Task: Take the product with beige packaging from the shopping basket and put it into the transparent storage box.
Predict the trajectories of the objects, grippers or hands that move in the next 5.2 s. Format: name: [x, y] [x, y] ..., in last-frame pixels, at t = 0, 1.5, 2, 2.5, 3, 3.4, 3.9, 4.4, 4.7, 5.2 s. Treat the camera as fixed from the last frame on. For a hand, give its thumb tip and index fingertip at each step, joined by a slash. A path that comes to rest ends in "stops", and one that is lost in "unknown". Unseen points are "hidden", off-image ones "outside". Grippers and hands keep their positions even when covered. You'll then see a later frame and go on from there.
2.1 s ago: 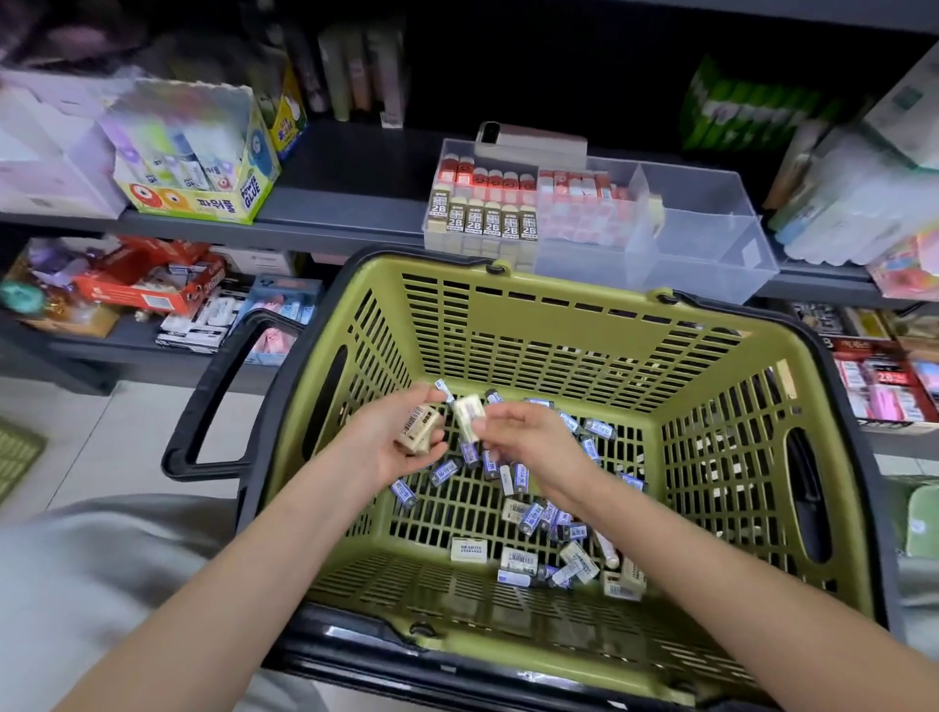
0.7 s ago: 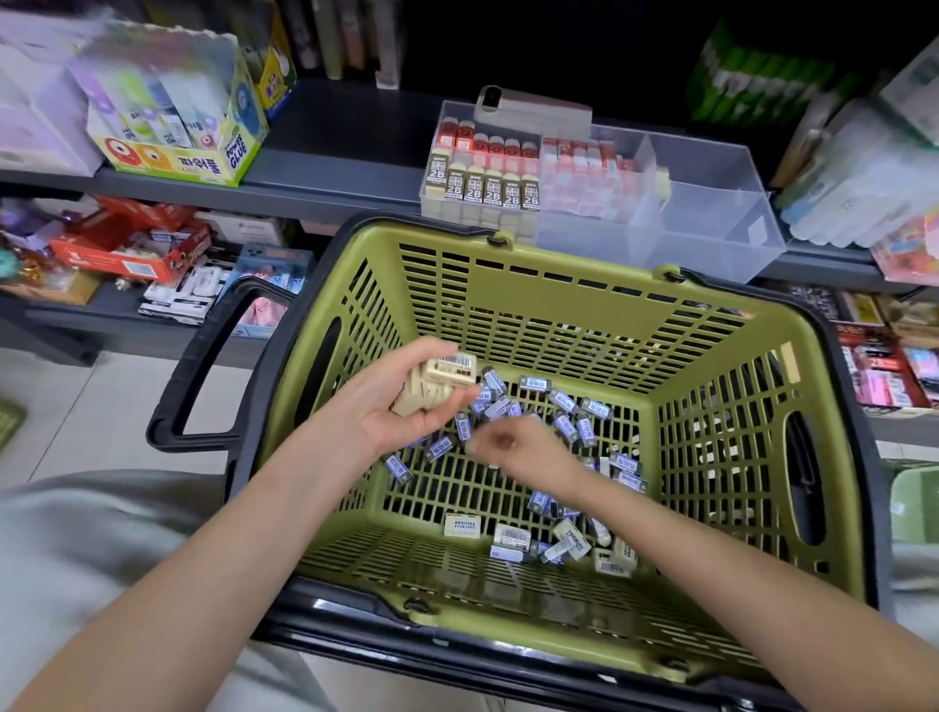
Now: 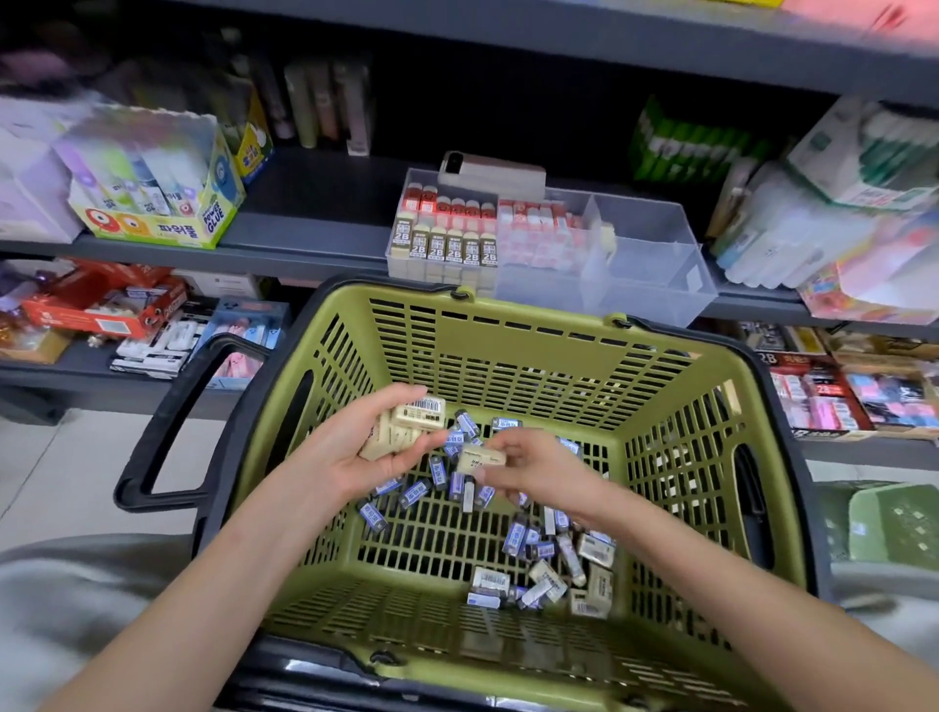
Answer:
bunch of beige erasers: [390, 435] [570, 246] [572, 260] [568, 256] [569, 255] [581, 262] [566, 256] [561, 259] [561, 261] [575, 243]
beige eraser: [480, 460] [606, 211] [650, 224] [624, 259] hidden hidden hidden hidden hidden hidden
beige eraser: hidden hidden [586, 252] [590, 245] [605, 240] [629, 241] [627, 237] hidden hidden hidden
beige eraser: hidden hidden hidden hidden hidden hidden [583, 246] [594, 241] [659, 183] [621, 234]
left hand: [434, 401]/[432, 409] [607, 183]/[595, 202] [604, 220]/[598, 231] [605, 217]/[600, 230] [616, 213]/[613, 222] [625, 219]/[631, 236] [602, 204]/[602, 239] [609, 200]/[608, 227] [609, 199]/[609, 245] [574, 238]/[584, 231]
right hand: [472, 478]/[479, 474] [598, 209]/[605, 253] [656, 214]/[652, 207] [640, 231]/[617, 244] [606, 222]/[589, 220] [617, 242]/[616, 203] [626, 227]/[621, 208] [589, 240]/[578, 222] [652, 181]/[657, 164] [633, 216]/[612, 220]

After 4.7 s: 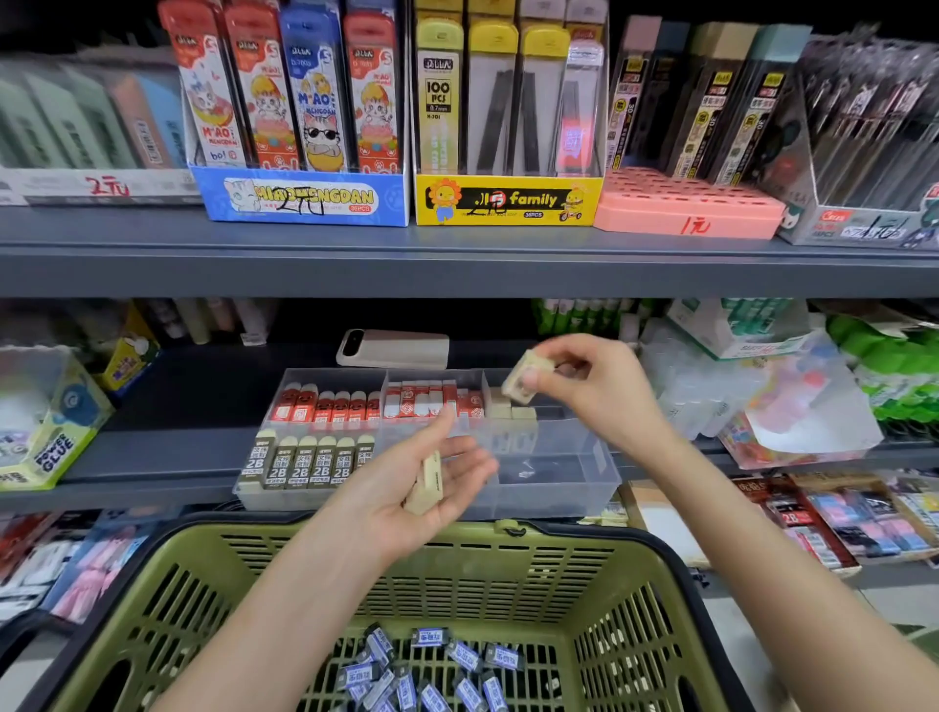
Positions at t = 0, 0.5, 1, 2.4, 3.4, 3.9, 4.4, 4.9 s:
bunch of beige erasers: [425, 483] [447, 451] [485, 410] [523, 401] hidden hidden hidden hidden
beige eraser: [527, 377] [521, 405] hidden hidden hidden hidden hidden hidden
left hand: [464, 414]/[483, 450] [442, 450]/[459, 433] [481, 414]/[478, 399] [509, 445]/[498, 402] outside outside/[342, 689] [322, 681]/outside outside
right hand: [519, 376]/[521, 359] [527, 388]/[511, 389] [501, 399]/[492, 412] [519, 374]/[520, 376] outside outside outside outside

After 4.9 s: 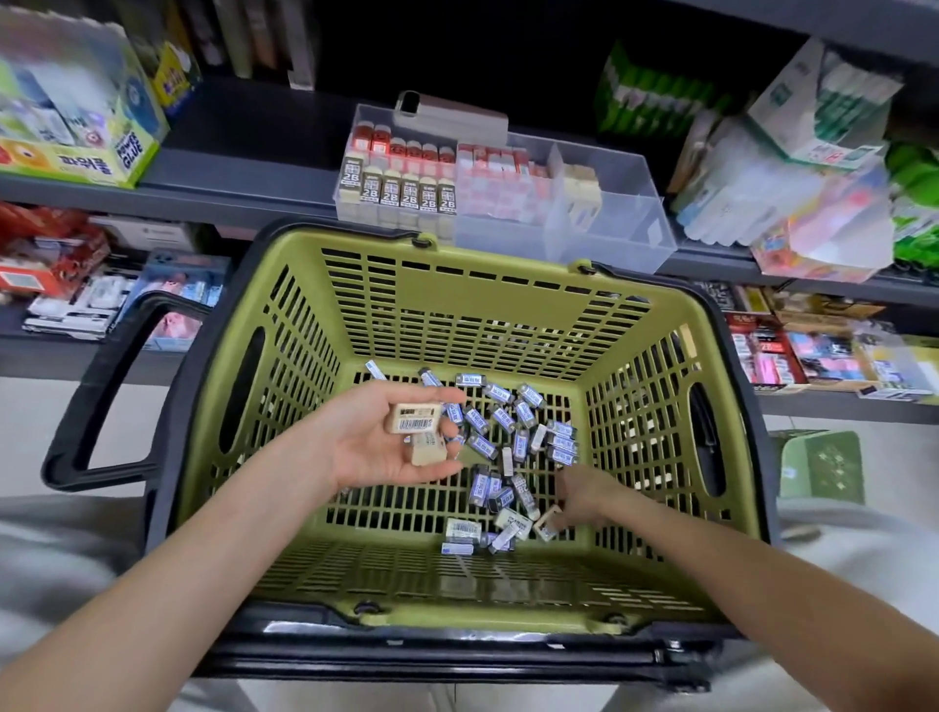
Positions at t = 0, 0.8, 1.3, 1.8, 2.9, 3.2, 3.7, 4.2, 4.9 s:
bunch of beige erasers: [420, 430] [409, 416] [400, 408] [405, 445] [419, 486] [405, 445] [407, 436] [417, 417] [541, 209]
beige eraser: hidden hidden [486, 534] [466, 486] [463, 468] [442, 412] [441, 400] [451, 379] [574, 169]
beige eraser: [464, 530] [464, 530] [464, 530] [464, 530] [464, 530] [464, 530] [451, 540] [541, 369] [633, 169]
left hand: [441, 400]/[466, 405] [433, 395]/[451, 387] [425, 384]/[445, 388] [463, 409]/[455, 421] [476, 467]/[467, 463] [451, 413]/[443, 414] [450, 404]/[438, 402] [460, 382]/[456, 384] [586, 172]/[579, 182]
right hand: [547, 525]/[561, 500] [495, 501]/[497, 507] [473, 542]/[490, 520] [469, 497]/[468, 484] [466, 460]/[457, 448] [448, 512]/[452, 506] [449, 531]/[450, 527] [529, 393]/[520, 386] [610, 184]/[608, 176]

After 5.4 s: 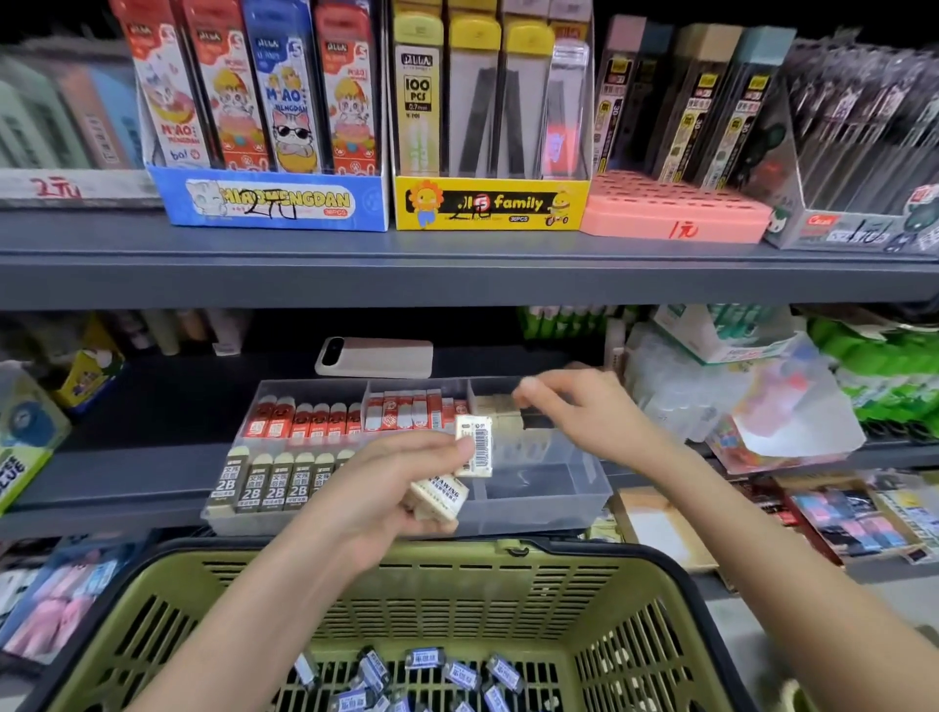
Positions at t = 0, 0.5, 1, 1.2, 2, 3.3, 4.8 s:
bunch of beige erasers: [436, 498] [454, 458] [461, 447] [466, 443] [457, 452] [457, 432] [553, 416]
beige eraser: [474, 445] [547, 386] hidden hidden hidden hidden hidden
left hand: [477, 461]/[483, 453] [482, 404]/[491, 429] [478, 385]/[489, 425] [473, 376]/[488, 413] [469, 429]/[466, 409] [493, 448]/[468, 421] [523, 466]/[509, 440]
right hand: [520, 380]/[518, 403] [550, 364]/[548, 364] [533, 388]/[521, 395] [489, 380]/[517, 431] [525, 396]/[528, 383] [522, 380]/[522, 372] [541, 410]/[536, 389]

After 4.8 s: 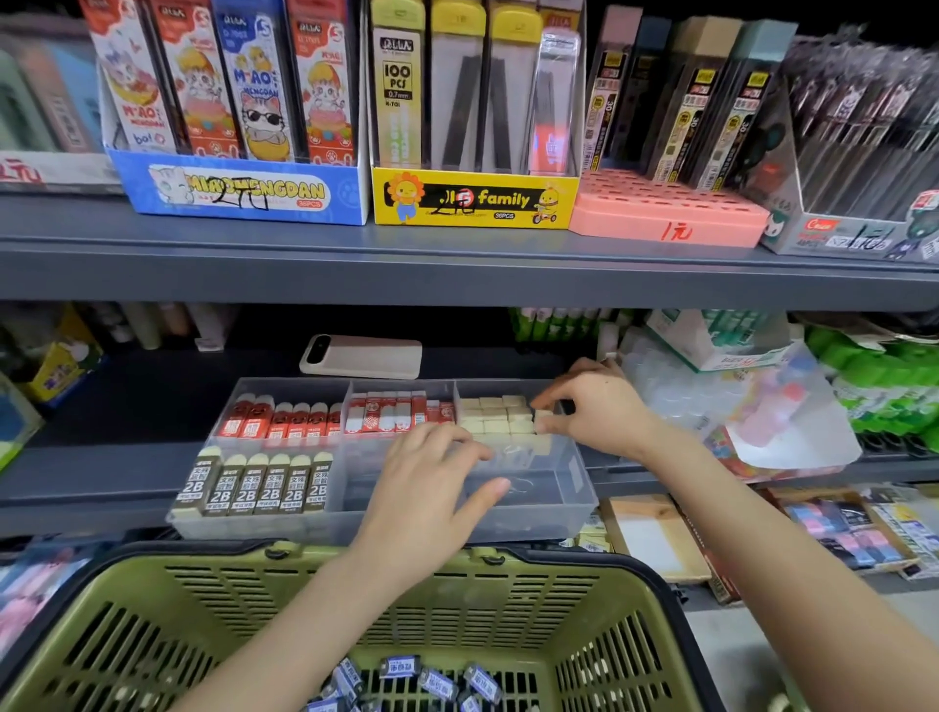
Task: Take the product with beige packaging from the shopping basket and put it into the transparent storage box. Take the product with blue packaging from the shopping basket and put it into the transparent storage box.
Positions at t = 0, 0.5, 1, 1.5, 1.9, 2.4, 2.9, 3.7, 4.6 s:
bunch of beige erasers: [541, 421] [544, 445] stops
blue eraser: hidden hidden hidden hidden hidden hidden hidden outside [372, 676]
left hand: [506, 474]/[494, 447] [491, 477]/[483, 451] [356, 696]/[357, 668] outside/[361, 655] outside/[370, 658] [345, 708]/[359, 687] outside [340, 701]/outside [338, 710]/[356, 690]
right hand: [529, 416]/[525, 394] [548, 414]/[534, 402] [473, 690]/[477, 671] outside/[461, 670] outside/[451, 697] outside/[379, 676] [397, 706]/[414, 668] outside [340, 709]/[356, 647]

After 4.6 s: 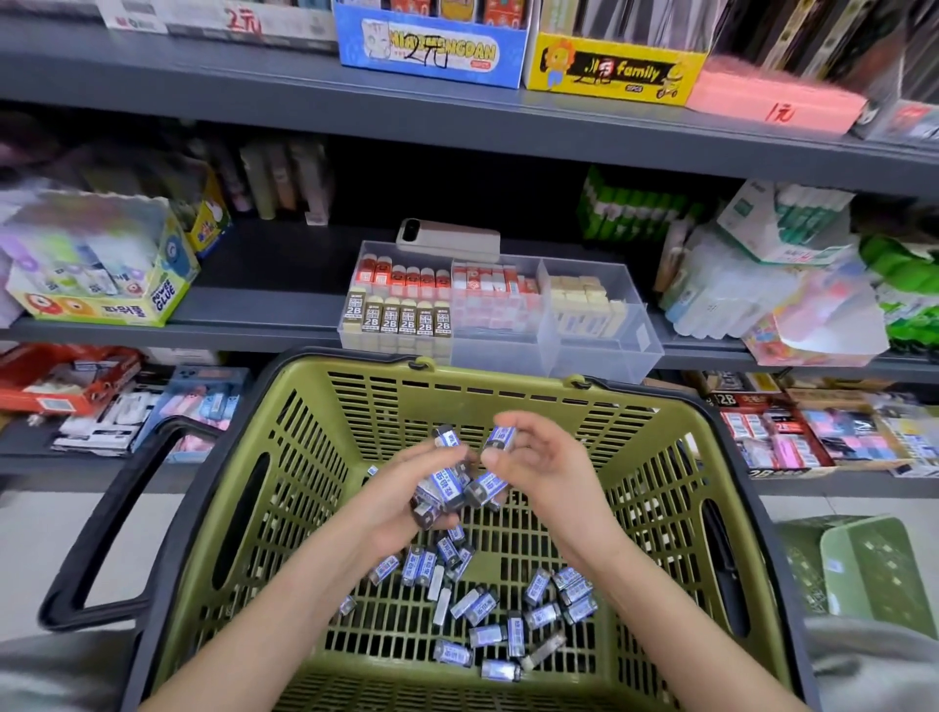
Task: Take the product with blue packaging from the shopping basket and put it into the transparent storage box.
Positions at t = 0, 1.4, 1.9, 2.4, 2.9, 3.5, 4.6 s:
bunch of blue erasers: [440, 487] [384, 377] [395, 380] [399, 342] [399, 348] [407, 361] [393, 346]
blue eraser: [499, 440] hidden hidden [467, 339] stops
blue eraser: [448, 439] [418, 337] [430, 338] [489, 320] [467, 351] [465, 325] [465, 325]
blue eraser: hidden [383, 344] [395, 346] [395, 309] [396, 311] [453, 286] [466, 306]
blue eraser: hidden [376, 398] [391, 398] [395, 360] [396, 366] [400, 368] [388, 348]
left hand: [479, 456]/[480, 456] [419, 362]/[413, 374] [428, 359]/[425, 363] [427, 315]/[437, 322] [425, 320]/[438, 330] [441, 318]/[458, 338] [411, 282]/[429, 323]
right hand: [480, 455]/[487, 422] [469, 354]/[465, 352] [430, 300]/[438, 336] [491, 317]/[488, 314] [468, 342]/[462, 344] [450, 274]/[444, 266] [403, 315]/[417, 322]

